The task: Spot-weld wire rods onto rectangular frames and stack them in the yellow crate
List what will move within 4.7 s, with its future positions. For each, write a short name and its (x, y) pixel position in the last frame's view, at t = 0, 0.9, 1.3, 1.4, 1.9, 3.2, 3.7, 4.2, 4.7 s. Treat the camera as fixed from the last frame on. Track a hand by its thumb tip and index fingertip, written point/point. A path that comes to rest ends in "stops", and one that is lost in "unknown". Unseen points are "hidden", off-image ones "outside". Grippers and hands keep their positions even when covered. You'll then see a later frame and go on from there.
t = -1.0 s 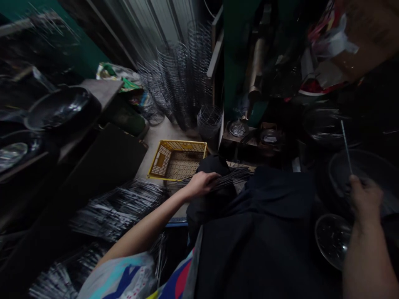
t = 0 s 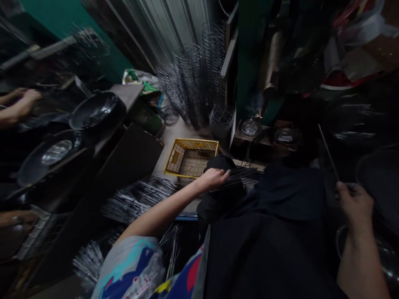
straight wire rod: (329, 155) (319, 147) (314, 149) (316, 151) (317, 154) (352, 156) (359, 149) (309, 167) (322, 168)
rectangular wire frame: (232, 173) (246, 151) (250, 163) (245, 168) (236, 177) (281, 180) (286, 179) (301, 196) (279, 165)
bundle of rectangular wire frames: (232, 179) (224, 182) stops
left hand: (220, 179)/(229, 173) (233, 133)/(228, 136) (234, 152)/(231, 146) (232, 157)/(229, 151) (215, 181)/(211, 165) (233, 180)/(232, 171) (248, 192)/(244, 178) (260, 203)/(262, 184) (243, 192)/(235, 173)
right hand: (337, 185)/(340, 188) (323, 174)/(323, 178) (322, 177)/(320, 181) (325, 179)/(322, 183) (326, 182)/(325, 186) (337, 188)/(336, 192) (362, 183)/(363, 186) (316, 196)/(313, 183) (312, 197)/(312, 180)

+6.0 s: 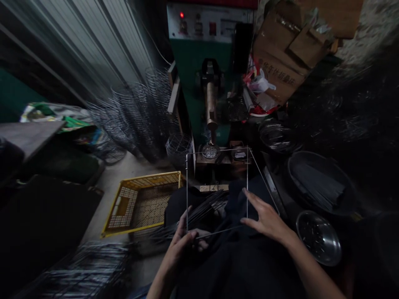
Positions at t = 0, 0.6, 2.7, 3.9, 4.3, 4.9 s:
straight wire rod: (247, 184) (225, 187) hidden hidden hidden (218, 185)
rectangular wire frame: (228, 189) (225, 189) (217, 191) (214, 187) (215, 186) (223, 188)
left hand: (198, 231)/(190, 209) (193, 235)/(185, 210) (188, 248)/(187, 209) (185, 248)/(189, 210) (185, 247)/(189, 210) (184, 240)/(182, 209)
right hand: (242, 220)/(243, 189) (237, 233)/(226, 200) unknown

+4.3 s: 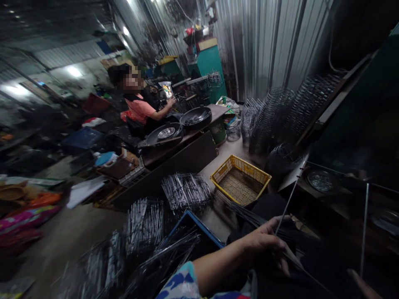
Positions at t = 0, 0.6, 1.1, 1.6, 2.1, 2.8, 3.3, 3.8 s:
straight wire rod: hidden (359, 237) (365, 248) (361, 234) (374, 185) (367, 147) stops
rectangular wire frame: (355, 234) (370, 248) (369, 247) (363, 238) (370, 187) (367, 152) stops
left hand: (283, 249)/(290, 221) (283, 242)/(283, 214) (292, 243)/(284, 213) (292, 246)/(286, 213) (311, 201)/(305, 179) (321, 168)/(311, 152) (317, 164)/(311, 151) (317, 166)/(310, 153)

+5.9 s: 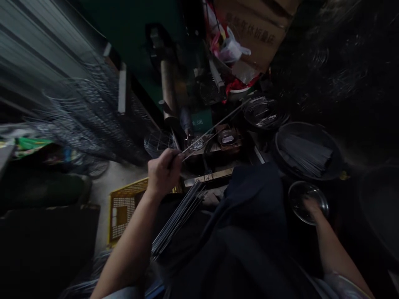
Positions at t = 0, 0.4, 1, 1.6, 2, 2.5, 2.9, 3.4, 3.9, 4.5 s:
straight wire rod: (212, 140) (199, 151) (191, 149) (184, 150) (181, 147) (180, 146) (180, 145) (178, 145) (182, 141) (183, 144)
rectangular wire frame: (211, 141) (200, 152) (192, 149) (186, 150) (183, 147) (183, 146) (183, 145) (181, 145) (185, 141) (187, 144)
left hand: (181, 156)/(182, 158) (180, 161)/(180, 164) (176, 169)/(179, 171) (173, 175)/(177, 174) (170, 174)/(174, 174) (170, 173)/(173, 173) (170, 172)/(174, 172) (169, 170)/(172, 170) (171, 165)/(176, 166) (165, 156)/(169, 160)
right hand: (303, 198)/(297, 197) (304, 190)/(305, 191) (204, 148)/(209, 153) (185, 149)/(190, 153) (182, 148)/(187, 151) (182, 147)/(188, 151) (182, 145)/(187, 149) (181, 144)/(186, 147) (186, 140)/(191, 145) (185, 137)/(191, 142)

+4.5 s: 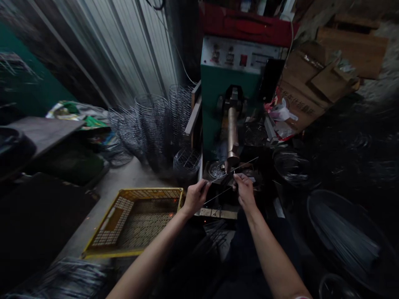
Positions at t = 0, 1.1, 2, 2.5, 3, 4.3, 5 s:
straight wire rod: (228, 179) (129, 213) hidden hidden hidden hidden hidden
rectangular wire frame: (229, 179) (124, 212) (144, 229) hidden hidden hidden hidden
bundle of rectangular wire frames: (203, 241) (203, 241) (203, 241) (180, 267) (178, 266) (192, 265) (173, 275)
left hand: (209, 184)/(209, 188) (88, 233)/(96, 227) (137, 246)/(135, 246) (145, 254)/(146, 256) unknown
right hand: (233, 174)/(234, 179) (276, 229)/(278, 228) (272, 217)/(275, 218) (219, 255)/(213, 234) (219, 252)/(213, 231) (215, 263)/(213, 261) (208, 253)/(199, 236)

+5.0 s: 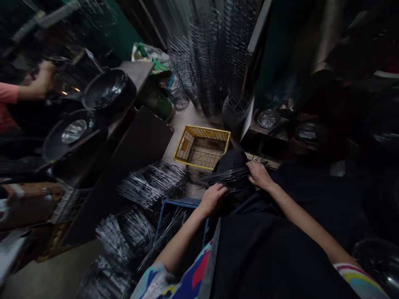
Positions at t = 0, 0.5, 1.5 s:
bundle of rectangular wire frames: (228, 176) (228, 175) (237, 158)
left hand: (226, 194)/(226, 195) (218, 192)/(216, 193) (228, 194)/(226, 191)
right hand: (251, 176)/(245, 164) (254, 171)/(248, 166) (247, 160)/(242, 157)

